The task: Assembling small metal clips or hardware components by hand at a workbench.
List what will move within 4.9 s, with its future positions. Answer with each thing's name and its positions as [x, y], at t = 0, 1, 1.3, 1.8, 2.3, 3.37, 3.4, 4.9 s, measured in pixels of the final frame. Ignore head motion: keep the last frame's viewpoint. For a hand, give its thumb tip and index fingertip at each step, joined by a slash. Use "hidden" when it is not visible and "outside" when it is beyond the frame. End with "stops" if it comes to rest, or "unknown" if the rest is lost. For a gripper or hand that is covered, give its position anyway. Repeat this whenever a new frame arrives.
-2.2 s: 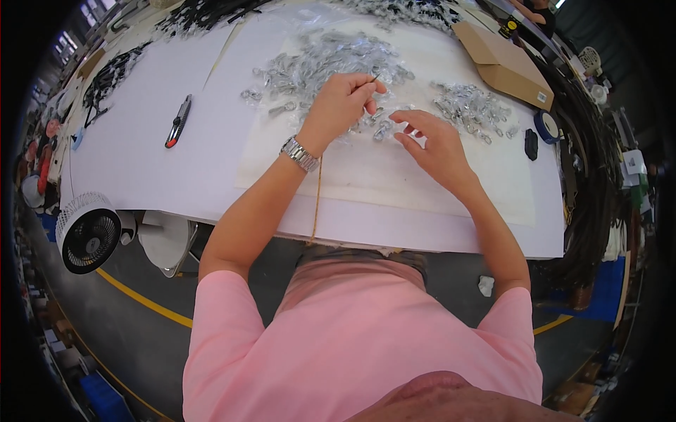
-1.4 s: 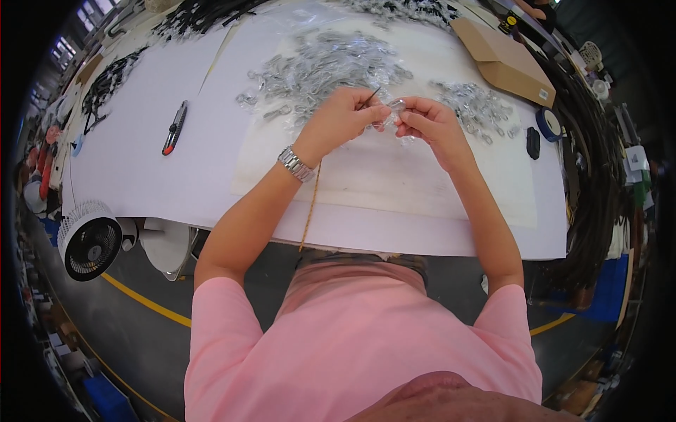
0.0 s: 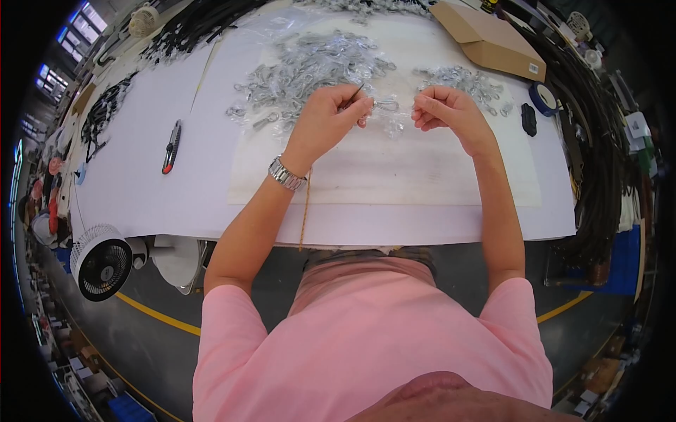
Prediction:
yellow-handled awl with cord: [343, 105] [350, 108] [357, 113] [363, 119] [365, 122] [341, 114] [341, 115] [348, 116]
silver swivel snap hook: [384, 105] [386, 102] [389, 113] [398, 110] [393, 113] [374, 108] [377, 110] [395, 100]
small clear plastic sleeve: [418, 108] [401, 100] [397, 108] [391, 99] [396, 109] [403, 105] [402, 105] [389, 102]
left hand: [375, 100]/[365, 117] [379, 101]/[378, 104] [385, 110]/[389, 107] [390, 117]/[394, 125] [392, 119]/[395, 129] [377, 108]/[381, 107] [378, 108]/[382, 106] [386, 106]/[385, 118]
right hand: [418, 99]/[412, 105] [407, 91]/[395, 97] [401, 93]/[381, 100] [415, 86]/[386, 94] [407, 97]/[381, 105] [423, 94]/[400, 96] [422, 94]/[400, 97] [398, 96]/[373, 100]

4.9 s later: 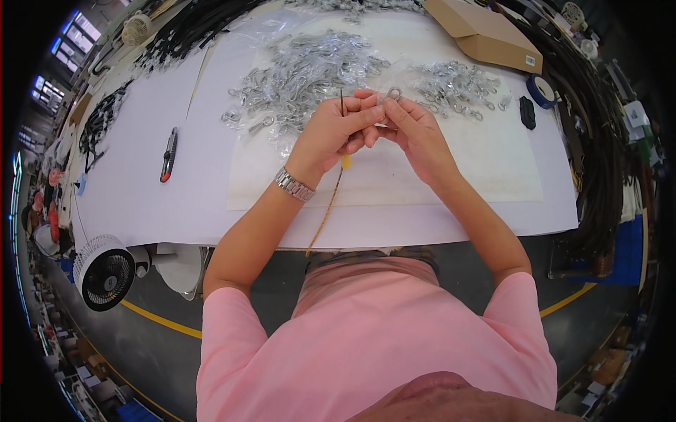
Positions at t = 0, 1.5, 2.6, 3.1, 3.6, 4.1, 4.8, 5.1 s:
yellow-handled awl with cord: [343, 117] [332, 116] [338, 102] [333, 103] [348, 120] [328, 102] [336, 106] [339, 100]
silver swivel snap hook: [391, 99] [373, 117] hidden hidden hidden hidden hidden hidden
small clear plastic sleeve: [384, 101] [361, 112] hidden hidden hidden hidden hidden hidden
small clear plastic sleeve: hidden hidden [394, 126] [386, 114] [380, 121] [372, 111] [385, 94] [379, 110]
left hand: [381, 106]/[381, 118] [364, 118]/[370, 108] [354, 94]/[367, 96] [355, 92]/[360, 96] [379, 117]/[375, 119] [358, 92]/[350, 101] [369, 99]/[358, 106] [361, 91]/[366, 92]
right hand: [393, 94]/[368, 100] [388, 119]/[373, 128] [449, 74]/[432, 75] [392, 118]/[395, 117] [387, 122]/[385, 123] [383, 111]/[381, 115] [404, 90]/[398, 94] [390, 106]/[385, 104]

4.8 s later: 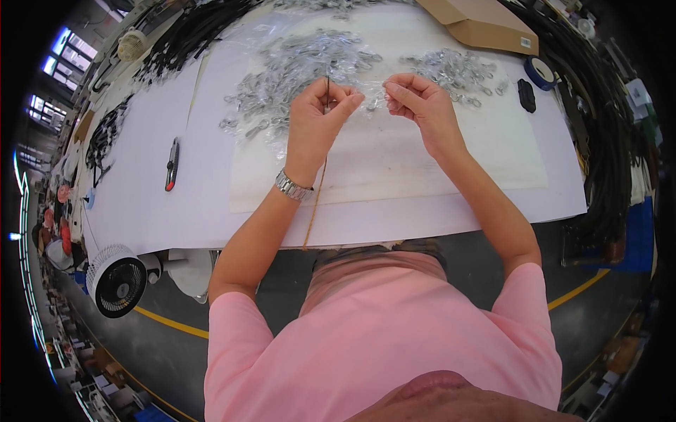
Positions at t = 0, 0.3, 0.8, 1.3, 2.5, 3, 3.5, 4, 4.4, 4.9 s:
yellow-handled awl with cord: [326, 105] [329, 99] [328, 107] [317, 115] [323, 108] [339, 115] [339, 115] [333, 114] [337, 116] [329, 113]
small clear plastic sleeve: [373, 89] [367, 105] [364, 111] [393, 88] [388, 96] [388, 94] [401, 93] [392, 93] [395, 88] [381, 89]
left hand: [359, 95]/[349, 103] [350, 88]/[356, 89] [357, 97]/[354, 103] [343, 115]/[336, 112] [352, 95]/[351, 99] [360, 100]/[359, 99] [367, 104]/[365, 107] [359, 103]/[357, 105] [363, 106]/[360, 110] [356, 101]/[353, 105]
right hand: [393, 82]/[389, 87] [380, 100]/[376, 99] [375, 99]/[370, 96] [402, 77]/[391, 80] [397, 81]/[392, 89] [399, 81]/[387, 85] [406, 78]/[396, 83] [398, 78]/[390, 88] [406, 76]/[391, 85] [390, 88]/[374, 81]

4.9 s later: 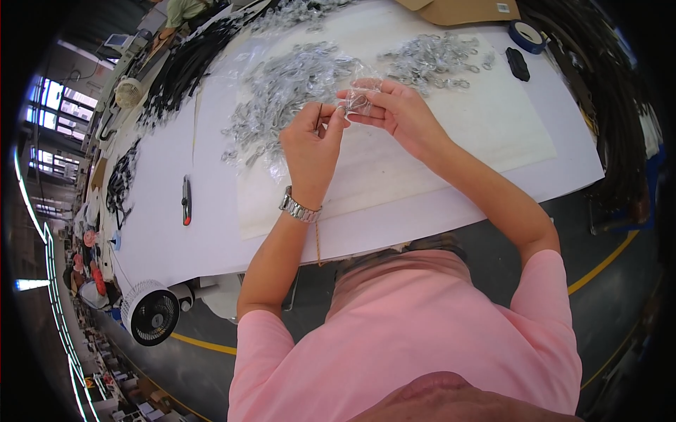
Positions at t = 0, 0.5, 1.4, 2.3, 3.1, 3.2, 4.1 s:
yellow-handled awl with cord: [317, 128] [330, 131] [329, 123] [327, 143] [314, 112] [314, 112] [327, 122]
silver swivel snap hook: [354, 104] [359, 100] [354, 122] [354, 114] hidden hidden hidden
small clear plastic sleeve: [360, 94] [356, 98] [342, 113] [351, 113] hidden hidden hidden
silver swivel snap hook: hidden hidden [359, 100] hidden [368, 95] [367, 97] [352, 124]
small clear plastic sleeve: hidden hidden hidden hidden [369, 97] [369, 99] [361, 131]
left hand: [340, 111]/[339, 115] [354, 111]/[354, 119] [347, 109]/[349, 111] [352, 119]/[365, 105] [328, 99]/[337, 101] [327, 100]/[334, 99] [353, 107]/[355, 117]
right hand: [371, 90]/[356, 87] [362, 96]/[347, 97] [355, 127]/[354, 131] [362, 114]/[365, 128] [372, 111]/[373, 98] [376, 109]/[377, 100] [361, 130]/[362, 137]

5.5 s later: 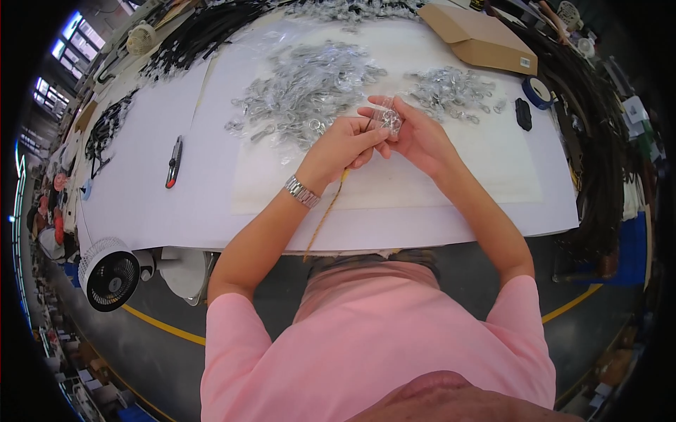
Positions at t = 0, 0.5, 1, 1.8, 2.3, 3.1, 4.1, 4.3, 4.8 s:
yellow-handled awl with cord: [365, 131] [367, 135] [350, 121] [354, 126] [344, 118] [350, 122] [342, 142] [344, 142] [326, 112]
silver swivel snap hook: [391, 120] [389, 129] [368, 122] [385, 113] [377, 120] [374, 130] [377, 123] [379, 124] hidden
small clear plastic sleeve: [384, 119] [387, 120] [398, 110] [389, 109] [382, 109] [367, 119] [374, 121] [376, 123] hidden
left hand: [387, 127]/[390, 141] [389, 137]/[393, 147] [373, 115]/[378, 126] [377, 118]/[375, 101] [370, 107]/[377, 105] [372, 114]/[370, 115] [370, 127]/[383, 118] [366, 123]/[375, 114] [344, 105]/[350, 111]
right hand: [397, 97]/[369, 103] [395, 106]/[377, 114] [409, 97]/[392, 104] [402, 100]/[378, 105] [388, 103]/[369, 114] [371, 136]/[366, 140] [382, 124]/[377, 139] [384, 124]/[373, 133] [389, 73]/[390, 65]

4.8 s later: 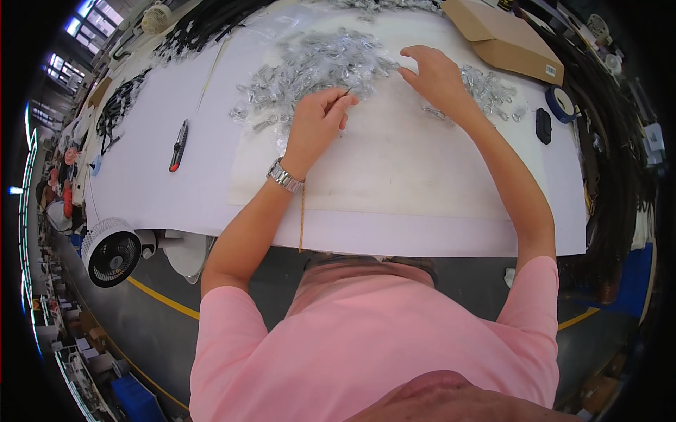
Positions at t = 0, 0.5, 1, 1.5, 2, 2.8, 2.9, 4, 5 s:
yellow-handled awl with cord: [331, 105] [332, 106] [343, 109] [348, 117] [366, 129] [352, 122] stops
silver swivel snap hook: [389, 65] [382, 82] [377, 117] [385, 117] [390, 125] [375, 120] [373, 124] [391, 112] [381, 129]
small clear plastic sleeve: [393, 66] [386, 84] [390, 124] [395, 120] [420, 118] [405, 112] [405, 113] [388, 114] [372, 117]
left hand: [349, 99]/[356, 105] [354, 95]/[355, 94] [373, 108]/[365, 120] [381, 113]/[383, 119] [395, 132]/[398, 136] [381, 118]/[384, 124] [380, 118]/[383, 123] [385, 114]/[381, 121] [379, 117]/[372, 121]
right hand: [401, 67]/[403, 58] [400, 84]/[402, 88] [394, 107]/[390, 114] [396, 104]/[396, 107] [415, 92]/[410, 99] [423, 100]/[403, 106] [423, 100]/[403, 106] [407, 104]/[383, 104] [377, 137]/[371, 141]

